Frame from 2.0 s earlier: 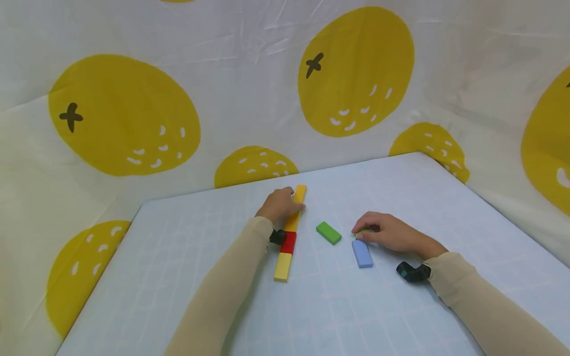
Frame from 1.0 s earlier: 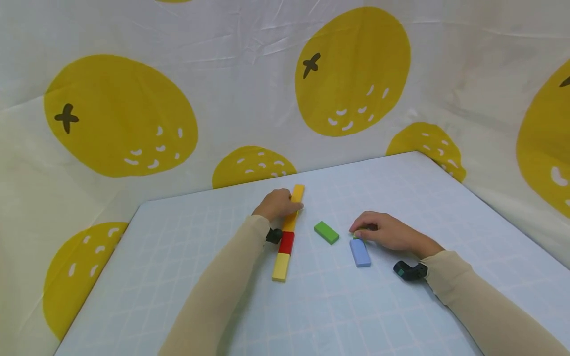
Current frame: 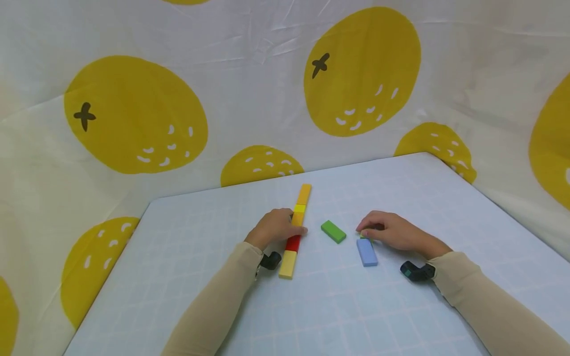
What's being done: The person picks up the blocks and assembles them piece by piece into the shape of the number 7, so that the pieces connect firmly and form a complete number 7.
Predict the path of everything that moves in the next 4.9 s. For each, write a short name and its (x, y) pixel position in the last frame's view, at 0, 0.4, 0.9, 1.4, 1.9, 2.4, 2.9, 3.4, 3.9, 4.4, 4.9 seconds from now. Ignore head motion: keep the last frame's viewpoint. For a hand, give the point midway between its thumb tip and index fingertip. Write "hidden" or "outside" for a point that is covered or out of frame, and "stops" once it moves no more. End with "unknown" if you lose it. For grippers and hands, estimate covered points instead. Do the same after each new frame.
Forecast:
left hand: (297, 228) (297, 227) (297, 226) (296, 223) (296, 224) (294, 222) (292, 224) (302, 223) (317, 226) (327, 229) (334, 231)

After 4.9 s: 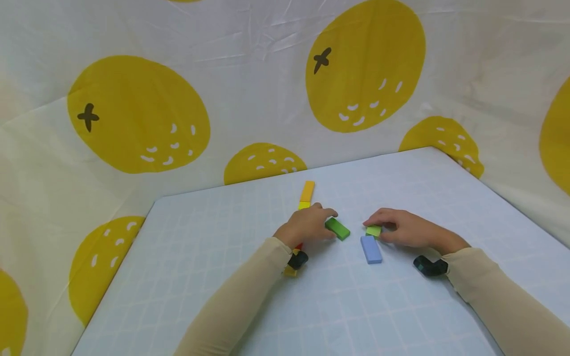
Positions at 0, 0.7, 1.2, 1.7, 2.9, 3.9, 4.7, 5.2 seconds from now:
green rectangular block: (338, 228) (339, 229) (338, 229) (320, 218) (301, 206) (290, 203) (277, 201) (278, 203)
small light green block: (373, 230) (373, 231) (373, 230) (372, 231) (369, 229) (366, 214) (339, 188) (328, 179)
left hand: (337, 229) (341, 234) (340, 234) (323, 221) (302, 210) (290, 207) (278, 204) (278, 207)
right hand: (372, 232) (371, 233) (371, 233) (371, 233) (369, 232) (369, 216) (341, 191) (329, 180)

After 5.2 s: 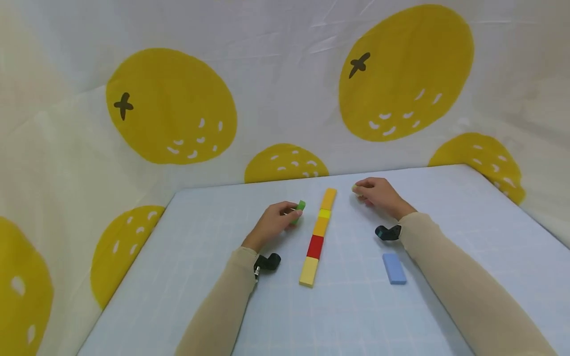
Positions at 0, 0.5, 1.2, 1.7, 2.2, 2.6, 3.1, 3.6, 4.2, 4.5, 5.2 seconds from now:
small light green block: (355, 188) (345, 182) (329, 179) (324, 181) stops
right hand: (355, 189) (344, 183) (331, 178) (324, 182) (323, 184) (324, 184) (326, 183) (328, 182) stops

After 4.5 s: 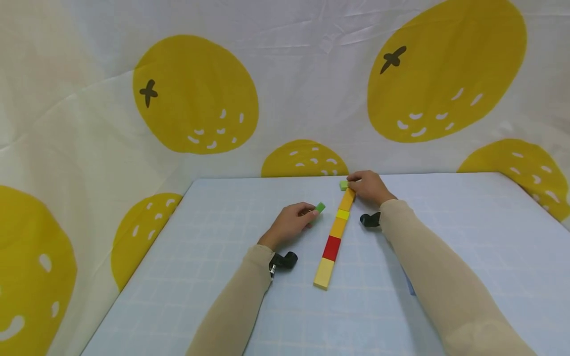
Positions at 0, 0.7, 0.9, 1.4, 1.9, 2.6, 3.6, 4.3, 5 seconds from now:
green rectangular block: (319, 209) (319, 208) (319, 208) (320, 209) (320, 209) (321, 209) (320, 207) (324, 204) (328, 197)
left hand: (317, 213) (318, 214) (317, 214) (318, 213) (318, 213) (319, 214) (318, 212) (322, 208) (326, 200)
right hand: (350, 182) (352, 182) (353, 182) (363, 188) (373, 201) (393, 226) (406, 246) (412, 257) (418, 267)

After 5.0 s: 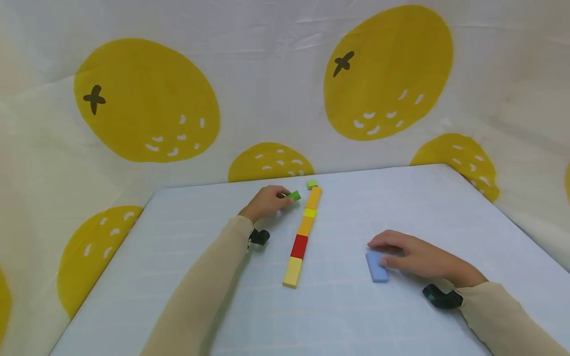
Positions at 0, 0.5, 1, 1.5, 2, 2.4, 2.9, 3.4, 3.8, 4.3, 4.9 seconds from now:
green rectangular block: (293, 197) (295, 191) (296, 191) (298, 189) (300, 187) stops
left hand: (292, 200) (293, 193) (294, 193) (296, 192) (298, 189) stops

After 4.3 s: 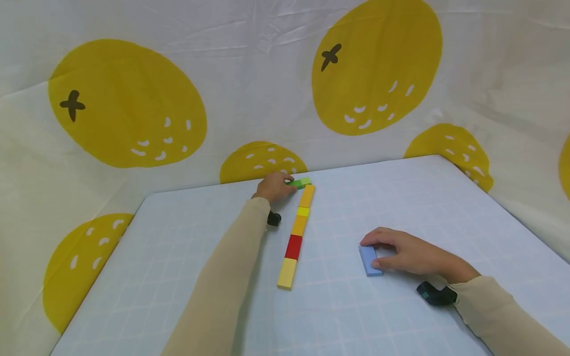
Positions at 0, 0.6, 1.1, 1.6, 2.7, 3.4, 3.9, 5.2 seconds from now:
left hand: (293, 186) (294, 186) (294, 186) (292, 185) (270, 203) (260, 208) (256, 212) (250, 227)
right hand: (367, 257) (368, 257) (367, 257) (368, 258) (370, 260) (370, 259) (369, 260) (367, 244)

